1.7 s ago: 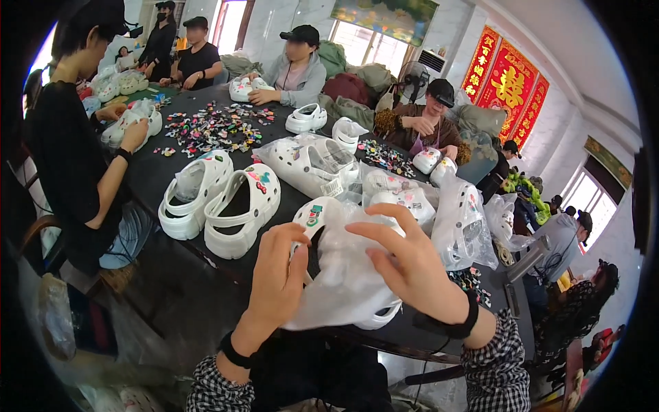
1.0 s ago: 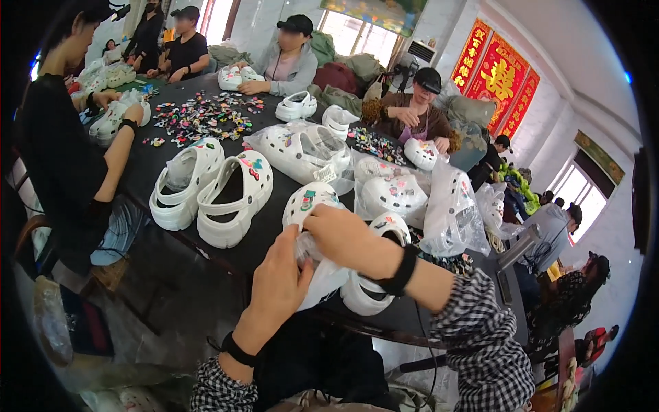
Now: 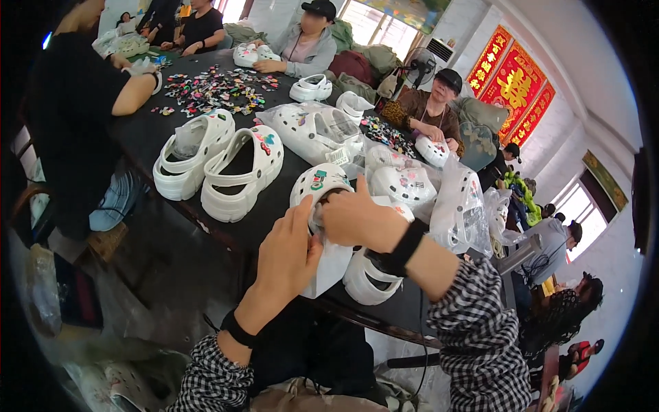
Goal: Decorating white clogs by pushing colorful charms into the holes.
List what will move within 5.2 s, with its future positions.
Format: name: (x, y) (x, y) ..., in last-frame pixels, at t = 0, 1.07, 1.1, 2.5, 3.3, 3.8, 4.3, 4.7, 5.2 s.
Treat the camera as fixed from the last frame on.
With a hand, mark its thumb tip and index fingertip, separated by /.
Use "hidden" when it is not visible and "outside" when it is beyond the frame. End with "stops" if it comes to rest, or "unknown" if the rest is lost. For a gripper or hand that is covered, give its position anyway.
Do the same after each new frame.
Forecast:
white clog with teal, scissors and umbrella charms: (319, 211) (362, 230) (366, 234) (360, 269) (348, 273) (353, 275) stops
white clog with striped bag and rainbow charms: (378, 257) (378, 257) (378, 257) (384, 296) (388, 299) (411, 294) stops
thin white wrapping bag: (327, 260) (335, 267) (337, 275) (345, 307) (344, 318) (351, 321) (353, 320) (355, 319) (360, 313)
left hand: (313, 239)/(307, 197) (337, 262)/(333, 215) (334, 271)/(331, 225) (355, 316)/(372, 293) (356, 336)/(372, 313) (357, 336)/(380, 313) (358, 335)/(383, 313) (360, 332)/(385, 309) (366, 325)/(383, 305)
right hand: (332, 229)/(331, 219) (359, 299)/(360, 273) (360, 310)/(360, 292) (355, 360)/(367, 337) (370, 365)/(376, 348) (405, 290)/(404, 272) (389, 294)/(393, 278) (388, 291)/(397, 284) (390, 279)/(395, 273)

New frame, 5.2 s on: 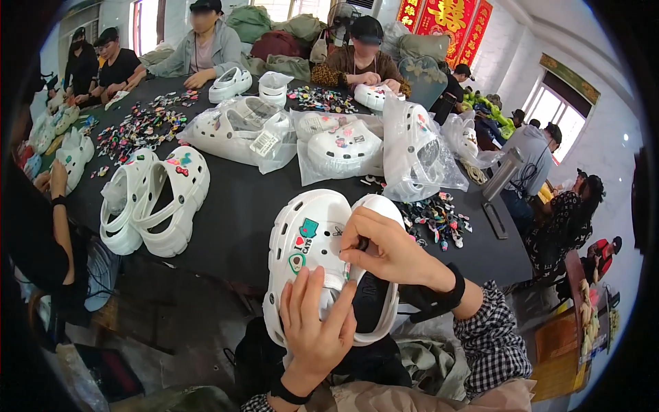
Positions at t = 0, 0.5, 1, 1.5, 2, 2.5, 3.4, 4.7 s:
white clog with teal, scissors and umbrella charms: (308, 264) (304, 267) (303, 264) (301, 266) (298, 268) (306, 262) (300, 256) (302, 250)
thin white wrapping bag: (328, 302) (322, 304) (308, 301) (316, 301) (319, 300) hidden hidden (311, 296)
green avocado charm: (297, 263) (303, 270) (310, 277) hidden hidden hidden hidden hidden
'I love cats' charm: (303, 244) (303, 244) (303, 244) (316, 231) (330, 218) (344, 205) hidden hidden
left hand: (341, 310)/(349, 287) (341, 316)/(356, 288) (335, 309)/(348, 282) (340, 313)/(352, 287) (342, 310)/(354, 285) (353, 306)/(348, 284) (336, 308)/(322, 286) (324, 302)/(305, 270)
right hand: (344, 257)/(348, 249) (324, 269)/(302, 260) (325, 278)/(325, 270) (323, 256)/(290, 230) (311, 254)/(310, 246) (354, 201)/(351, 196) (391, 250)/(382, 237) (335, 283)/(338, 271)

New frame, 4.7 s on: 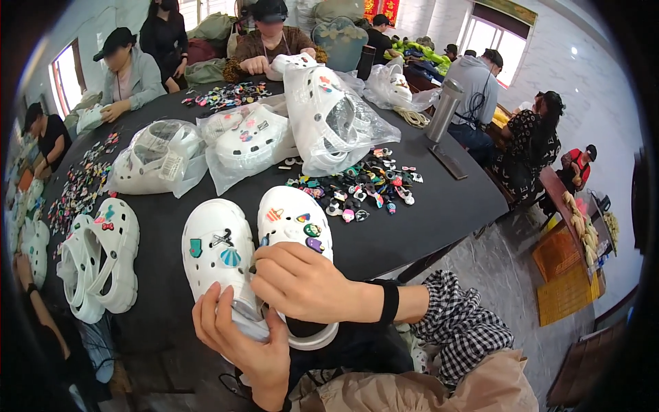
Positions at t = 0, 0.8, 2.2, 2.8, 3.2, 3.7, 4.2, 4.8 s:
dark blue charm: (263, 249) (263, 249) (314, 178) hidden hidden hidden hidden hidden
small white charm: (291, 233) (291, 233) (291, 233) (291, 233) (291, 233) (299, 251) hidden hidden
left hand: (266, 314)/(227, 291) (275, 320)/(272, 295) (278, 318)/(271, 291) (279, 320)/(281, 289) (277, 320)/(278, 289) stops
right hand: (268, 293)/(264, 281) (324, 205)/(310, 192) (327, 167)/(313, 168) (352, 194)/(336, 181) (323, 249)/(299, 232) (306, 257)/(308, 243) (350, 185)/(348, 166) (332, 259)/(308, 244)

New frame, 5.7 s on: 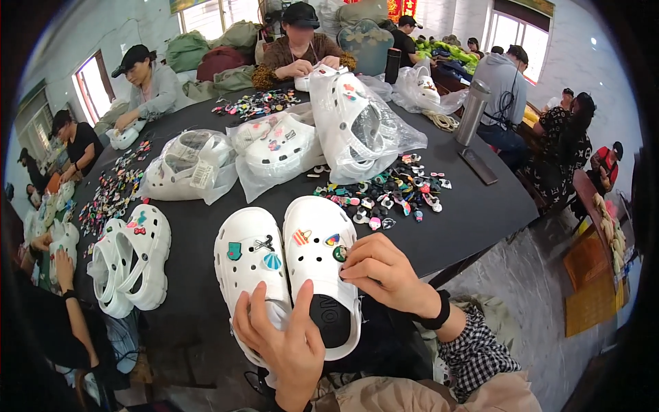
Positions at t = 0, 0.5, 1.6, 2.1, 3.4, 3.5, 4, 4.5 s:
thin white wrapping bag: (276, 314) (272, 310) (276, 320) (270, 317) (276, 324) (277, 323) (267, 329) (265, 325)
left hand: (299, 323)/(302, 292) (292, 319)/(293, 285) (295, 327)/(300, 298) (285, 322)/(281, 289) (293, 327)/(303, 299) (294, 327)/(301, 298) (288, 333)/(291, 304) (285, 327)/(289, 302)
right hand: (347, 283)/(345, 274) (347, 285)/(352, 282) (391, 237)/(380, 227) (364, 360)/(351, 334) (467, 358)/(444, 302) (584, 302)/(579, 261) (552, 243)/(558, 199) (458, 161)/(451, 147)

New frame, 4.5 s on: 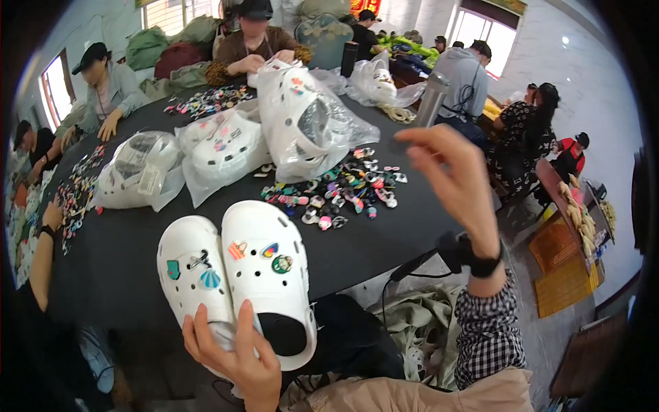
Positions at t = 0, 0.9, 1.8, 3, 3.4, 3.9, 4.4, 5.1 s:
right hand: (420, 154)/(412, 139) (374, 182)/(362, 170) (394, 164)/(385, 163) (399, 166)/(397, 162) (394, 171)/(396, 167) (387, 156)/(383, 153) (367, 145)/(365, 138) (377, 159)/(375, 161)

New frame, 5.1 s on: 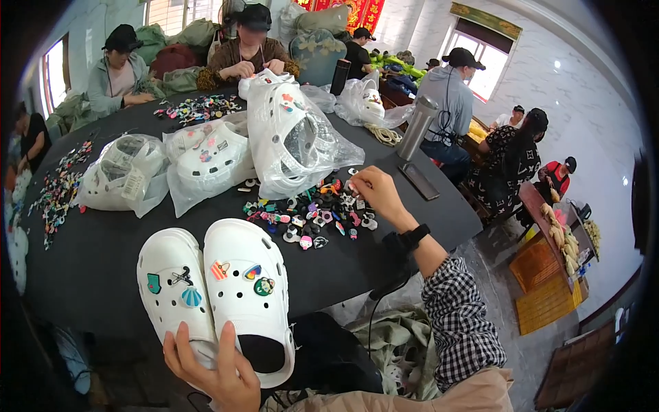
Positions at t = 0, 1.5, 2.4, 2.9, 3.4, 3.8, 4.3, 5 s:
thin white wrapping bag: (204, 352) (202, 354) (202, 353) (205, 355) (204, 354) (203, 353) (206, 355) (219, 352)
small pink charm: hidden hidden hidden hidden hidden (359, 192) (353, 248) (309, 243)
left hand: (228, 347)/(228, 326) (228, 346)/(227, 328) (228, 345)/(227, 326) (231, 348)/(227, 329) (231, 346)/(228, 328) (228, 346)/(227, 328) (226, 348)/(229, 327) (236, 353)/(244, 332)
right hand: (353, 182)/(351, 183) (362, 197)/(357, 194) (345, 215)/(346, 205) (334, 201)/(330, 191) (370, 199)/(366, 191) (357, 199)/(354, 191) (352, 248)/(349, 242) (314, 242)/(310, 236)

